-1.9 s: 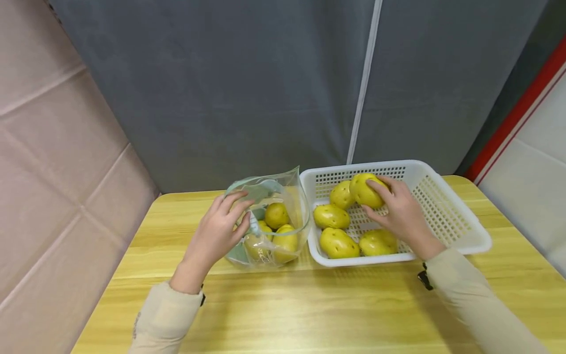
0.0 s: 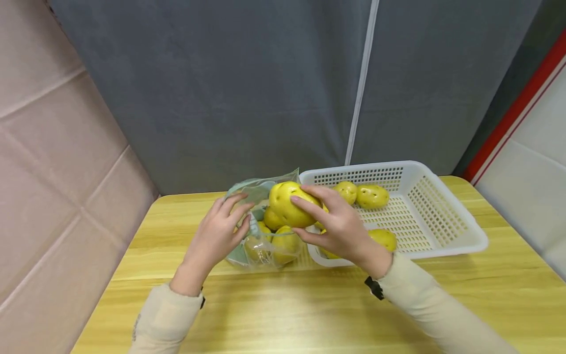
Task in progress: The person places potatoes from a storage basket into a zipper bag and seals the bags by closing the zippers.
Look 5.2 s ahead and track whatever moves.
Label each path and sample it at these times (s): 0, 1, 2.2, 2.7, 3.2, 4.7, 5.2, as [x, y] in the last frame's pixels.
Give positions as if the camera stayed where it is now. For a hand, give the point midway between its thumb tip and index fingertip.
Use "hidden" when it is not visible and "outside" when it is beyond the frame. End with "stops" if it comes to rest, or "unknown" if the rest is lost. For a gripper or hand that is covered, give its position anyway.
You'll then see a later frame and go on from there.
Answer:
yellow potato: [294, 205] [291, 208] [273, 227] stops
right hand: [293, 215] [286, 215] [311, 202] [345, 191] [367, 186] [383, 205] [386, 200]

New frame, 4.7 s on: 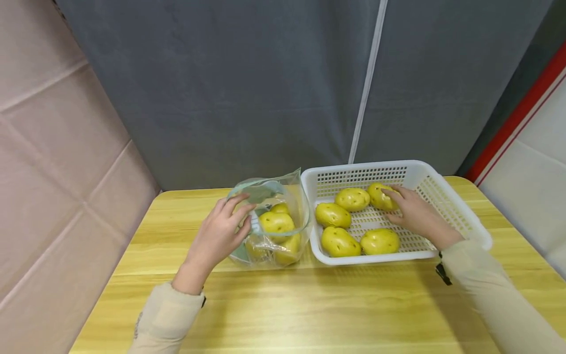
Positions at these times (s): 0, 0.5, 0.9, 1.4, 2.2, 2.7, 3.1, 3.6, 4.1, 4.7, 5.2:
right hand: [387, 204] [390, 200] [390, 197] [397, 199] [395, 184] [388, 182] [381, 190] [380, 195] stops

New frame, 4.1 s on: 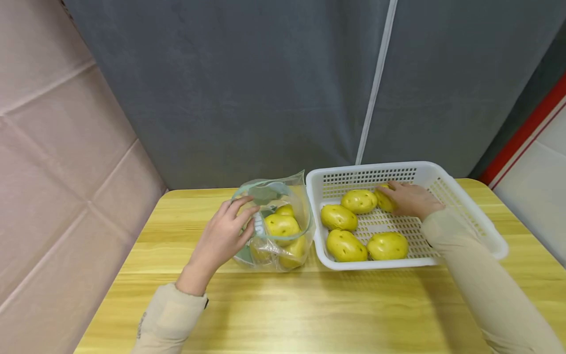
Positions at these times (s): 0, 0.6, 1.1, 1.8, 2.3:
yellow potato: [389, 199] [391, 199] [391, 199] [392, 185] [392, 167]
right hand: [386, 200] [388, 202] [388, 200] [391, 190] [390, 171]

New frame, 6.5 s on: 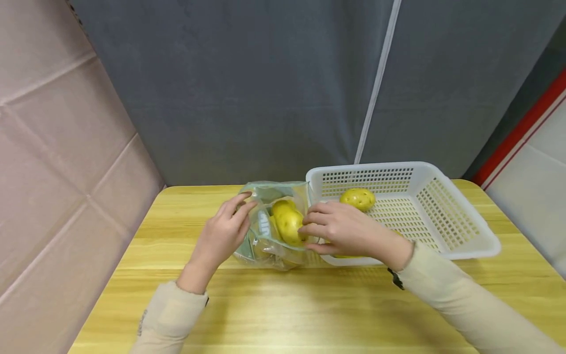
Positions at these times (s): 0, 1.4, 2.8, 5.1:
left hand: [251, 210] [244, 207] [243, 200] [242, 201]
right hand: [303, 243] [323, 199] [349, 201] [385, 245]

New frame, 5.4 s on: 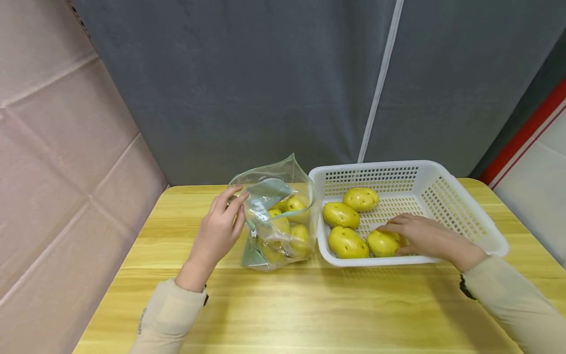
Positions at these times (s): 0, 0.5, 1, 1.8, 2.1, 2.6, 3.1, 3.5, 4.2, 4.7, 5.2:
yellow potato: [386, 243] [385, 238] [383, 236] [382, 218] [380, 207] [373, 190] [361, 177] [345, 172] [317, 177] [295, 185] [286, 189]
right hand: [388, 245] [387, 241] [387, 239] [388, 220] [385, 210] [379, 194] [367, 181] [352, 176] [324, 181] [302, 190] [291, 195]

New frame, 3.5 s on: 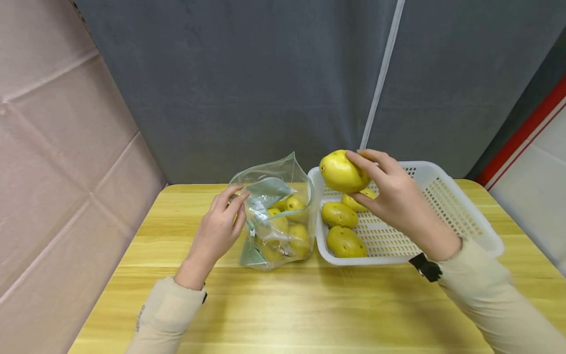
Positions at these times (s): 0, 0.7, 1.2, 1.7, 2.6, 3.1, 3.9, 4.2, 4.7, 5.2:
yellow potato: [345, 172] [317, 176] [296, 184] [286, 188] [293, 186] [292, 188] [296, 225] stops
right hand: [352, 176] [324, 181] [302, 190] [291, 194] [296, 190] [294, 190] [310, 191] [322, 195] [334, 204] [338, 216]

